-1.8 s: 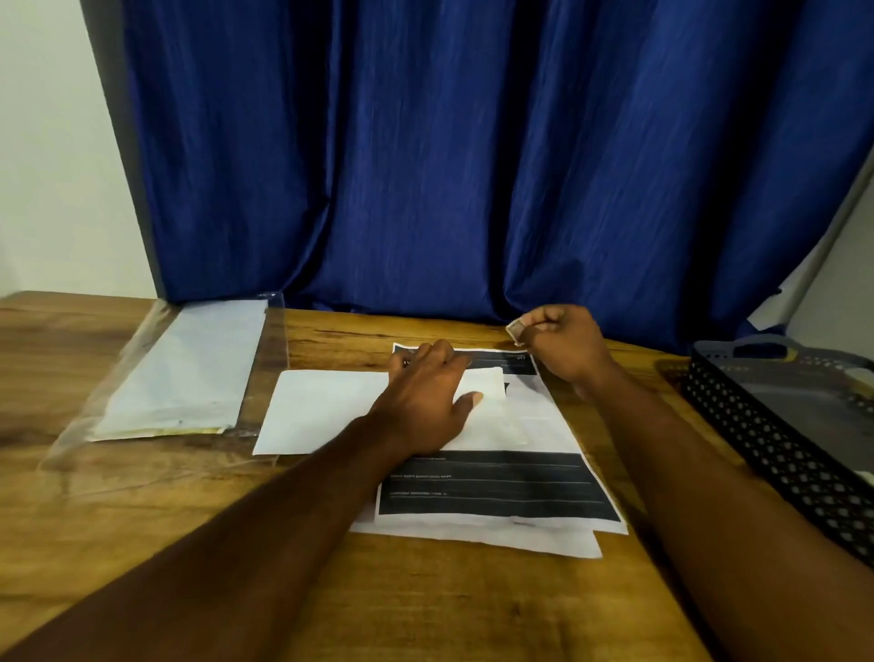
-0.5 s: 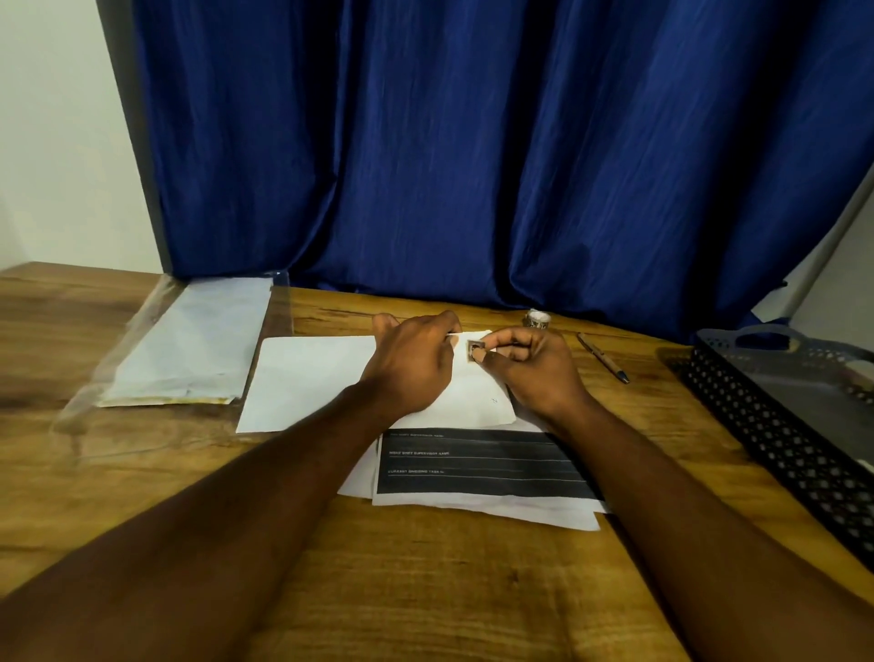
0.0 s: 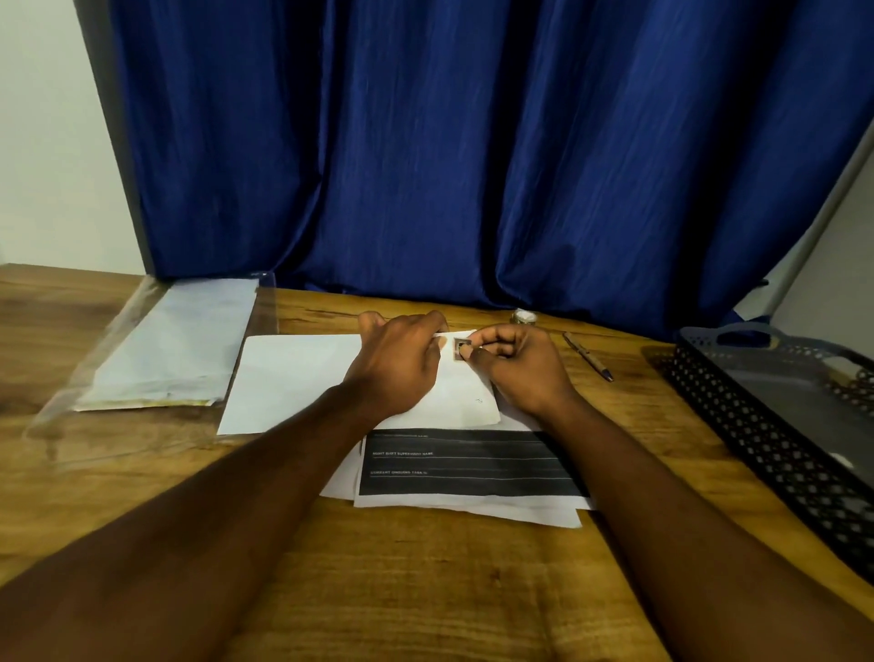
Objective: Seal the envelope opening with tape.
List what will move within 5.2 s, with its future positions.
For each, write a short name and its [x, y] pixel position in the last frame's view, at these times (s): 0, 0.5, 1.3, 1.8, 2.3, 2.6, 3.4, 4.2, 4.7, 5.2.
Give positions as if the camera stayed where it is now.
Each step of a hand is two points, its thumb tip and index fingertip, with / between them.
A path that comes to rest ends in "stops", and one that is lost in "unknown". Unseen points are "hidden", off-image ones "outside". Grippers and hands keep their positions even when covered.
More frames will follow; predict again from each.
small piece of tape: [462, 349] [465, 353] [468, 348] [468, 345] [468, 345] [463, 344] [474, 340] [495, 351] [532, 368] [773, 350]
white envelope: [339, 375] [340, 376] [340, 375] [340, 376] [343, 377] [339, 377] [343, 373] [411, 320] [460, 303] [687, 277]
left hand: [436, 333]/[442, 331] [443, 335]/[445, 331] [459, 345]/[450, 328] [458, 344]/[447, 331] [466, 349]/[448, 329] [459, 350]/[444, 332] [465, 356]/[453, 311] [403, 303]/[392, 305] [436, 291]/[436, 322] [598, 260]/[596, 303]
right hand: [465, 354]/[465, 348] [466, 353]/[467, 349] [472, 342]/[468, 346] [473, 341]/[463, 345] [469, 337]/[462, 345] [466, 354]/[458, 341] [462, 340]/[459, 343] [482, 341]/[480, 335] [504, 311]/[496, 315] [743, 290]/[734, 299]

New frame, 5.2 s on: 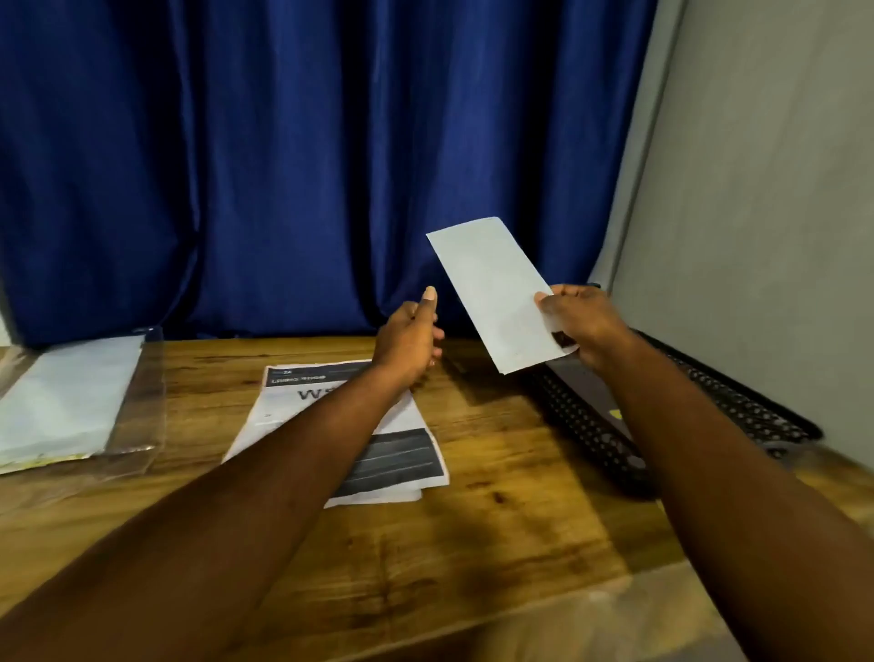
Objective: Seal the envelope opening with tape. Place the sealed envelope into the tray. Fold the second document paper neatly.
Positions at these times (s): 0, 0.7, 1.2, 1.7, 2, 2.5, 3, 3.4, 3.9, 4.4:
white envelope: [500, 292] [623, 396] stops
black and white WS 17 document: [321, 399] [321, 399] [321, 399] [321, 399] [352, 420] [339, 416] [325, 418] [326, 421] [325, 419] [334, 417]
left hand: [428, 287]/[438, 320] [522, 332]/[517, 366] [517, 334]/[508, 362] [374, 340]/[361, 350] [331, 370]/[304, 360] [304, 383]/[295, 343] [279, 377]/[300, 367] [313, 401]/[307, 393] [320, 396]/[313, 389] [313, 398]/[310, 368]
right hand: [537, 298]/[534, 305] [668, 388]/[665, 374] [609, 344]/[599, 332] [420, 378]/[409, 368] [368, 378]/[382, 352] [368, 381]/[381, 360] [368, 365]/[359, 339] [360, 380]/[363, 385] [348, 386]/[361, 363] [375, 382]/[396, 361]

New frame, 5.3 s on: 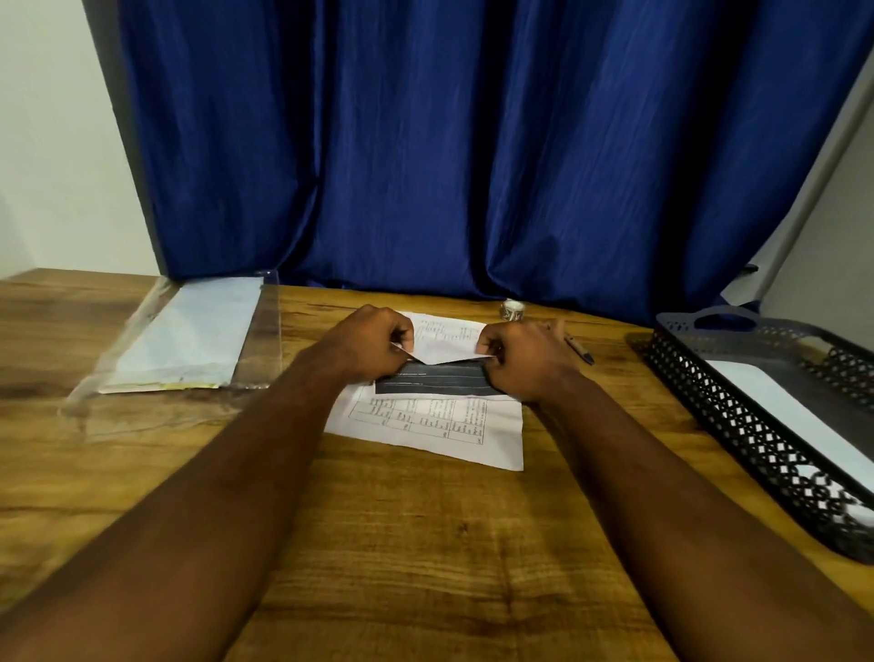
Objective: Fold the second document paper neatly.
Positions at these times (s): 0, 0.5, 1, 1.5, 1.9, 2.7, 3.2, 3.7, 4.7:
black and white WS 17 document: [444, 371] [423, 364] [442, 365] [444, 359] [443, 354] [446, 351] [440, 353] [461, 354] [414, 358]
left hand: [402, 354]/[411, 353] [413, 348]/[414, 328] [417, 347]/[410, 320] [433, 357]/[413, 308] [426, 351]/[423, 310] [406, 354]/[416, 345] [431, 355]/[425, 347] [429, 351]/[423, 339] [393, 342]/[372, 317]
right hand: [491, 360]/[482, 355] [433, 359]/[436, 328] [467, 346]/[498, 325] [461, 354]/[485, 323] [460, 354]/[491, 298] [493, 334]/[475, 330] [452, 359]/[450, 334] [499, 350]/[517, 332] [450, 342]/[452, 328]

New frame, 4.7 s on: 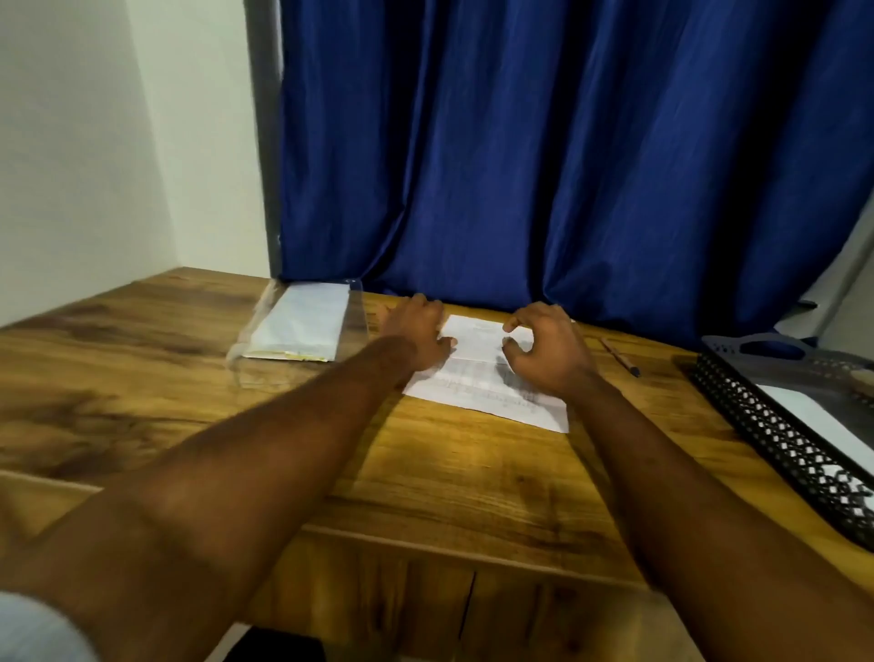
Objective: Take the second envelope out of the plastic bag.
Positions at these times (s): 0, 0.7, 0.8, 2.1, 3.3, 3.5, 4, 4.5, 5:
black and white WS 17 document: [478, 347] [499, 356] stops
white envelope with yellow flap strip: [302, 321] [302, 321] [302, 321] [298, 314] [284, 321] [297, 293] [411, 298] [443, 330] [475, 315]
clear plastic bag of envelopes: [298, 338] [298, 338] [298, 340] [291, 347] [289, 358] [292, 356] [289, 341] [302, 321] [285, 334]
left hand: [457, 339]/[440, 317] [286, 355]/[300, 335] [279, 342]/[292, 329] [289, 340]/[298, 325] [282, 357]/[273, 332] [278, 352]/[273, 334] [290, 361]/[282, 345] [310, 308]/[283, 325] [505, 357]/[485, 268]
right hand: [505, 341]/[507, 330] [355, 362]/[348, 349] [335, 357]/[326, 351] [327, 338]/[324, 332] [306, 315]/[314, 315] [318, 273]/[332, 272] [496, 265]/[508, 261] [516, 314]/[530, 307] [520, 306]/[521, 299]

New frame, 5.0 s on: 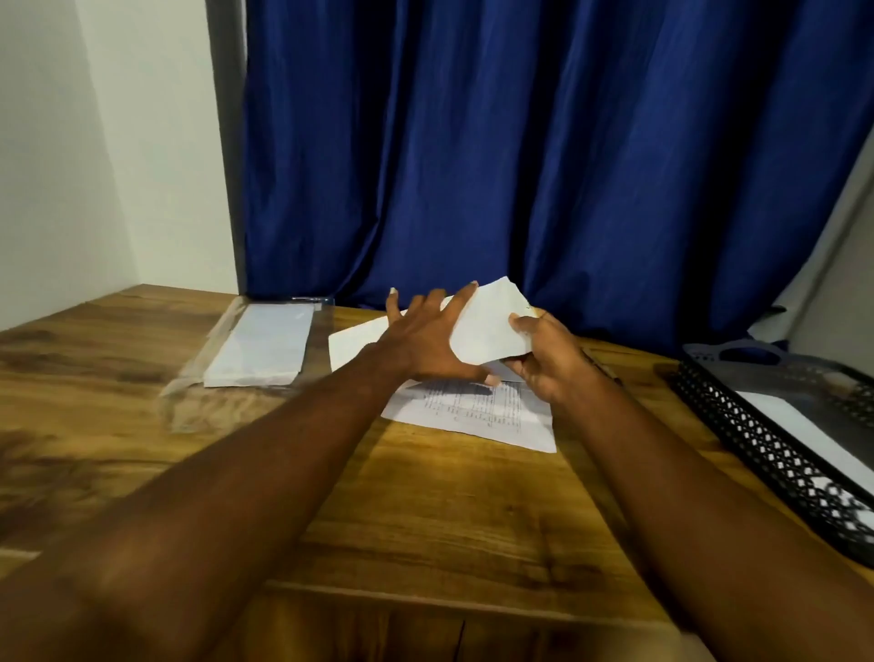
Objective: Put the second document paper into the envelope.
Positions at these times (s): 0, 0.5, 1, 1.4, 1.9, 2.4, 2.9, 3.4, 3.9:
white envelope with yellow flap strip: [462, 332] [463, 345] [374, 335] [386, 340] [485, 354] [473, 354] [474, 362] [474, 360] [382, 340]
left hand: [494, 376]/[470, 282] [479, 385]/[477, 297] [451, 320]/[461, 320] [454, 323]/[473, 312] [520, 384]/[488, 320] [489, 394]/[486, 301] [486, 404]/[496, 308] [486, 398]/[500, 313] [466, 390]/[481, 303]
right hand: [508, 321]/[508, 313] [514, 345]/[515, 333] [513, 338]/[514, 331] [542, 330]/[513, 337] [517, 357]/[508, 347] [503, 366]/[500, 348] [497, 372]/[486, 354] [489, 385]/[490, 364] [524, 353]/[531, 336]

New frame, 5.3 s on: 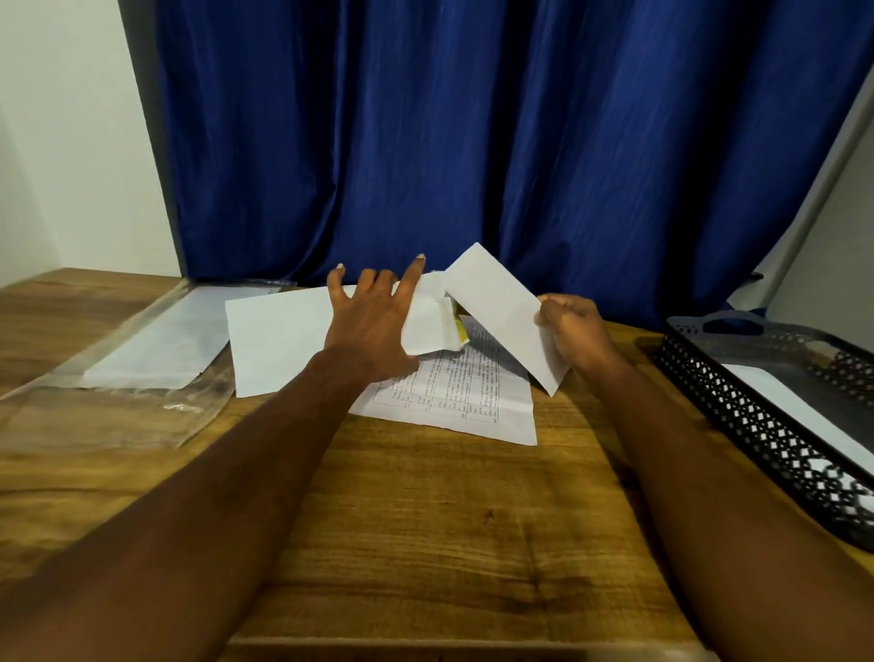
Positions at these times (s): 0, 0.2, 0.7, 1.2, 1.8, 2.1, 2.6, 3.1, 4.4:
black and white WS 17 document: [507, 314] [510, 326] [509, 344] [516, 357] [508, 358] [500, 356] [494, 356] hidden hidden
white envelope with yellow flap strip: [322, 332] [318, 330] [319, 337] [332, 335] [343, 345] stops
left hand: [423, 360]/[416, 257] [424, 357]/[413, 255] [428, 368]/[424, 274] [466, 379]/[455, 290] [437, 300]/[437, 296] [431, 296]/[434, 299] [426, 297]/[430, 301] [431, 297]/[433, 294] [432, 296]/[433, 293]
right hand: [541, 319]/[529, 323] [546, 328]/[541, 327] [546, 316]/[546, 335] [522, 328]/[513, 311] [508, 328]/[505, 320] [512, 329]/[513, 304] [503, 332]/[509, 314] [464, 345]/[485, 306] [463, 351]/[469, 321]

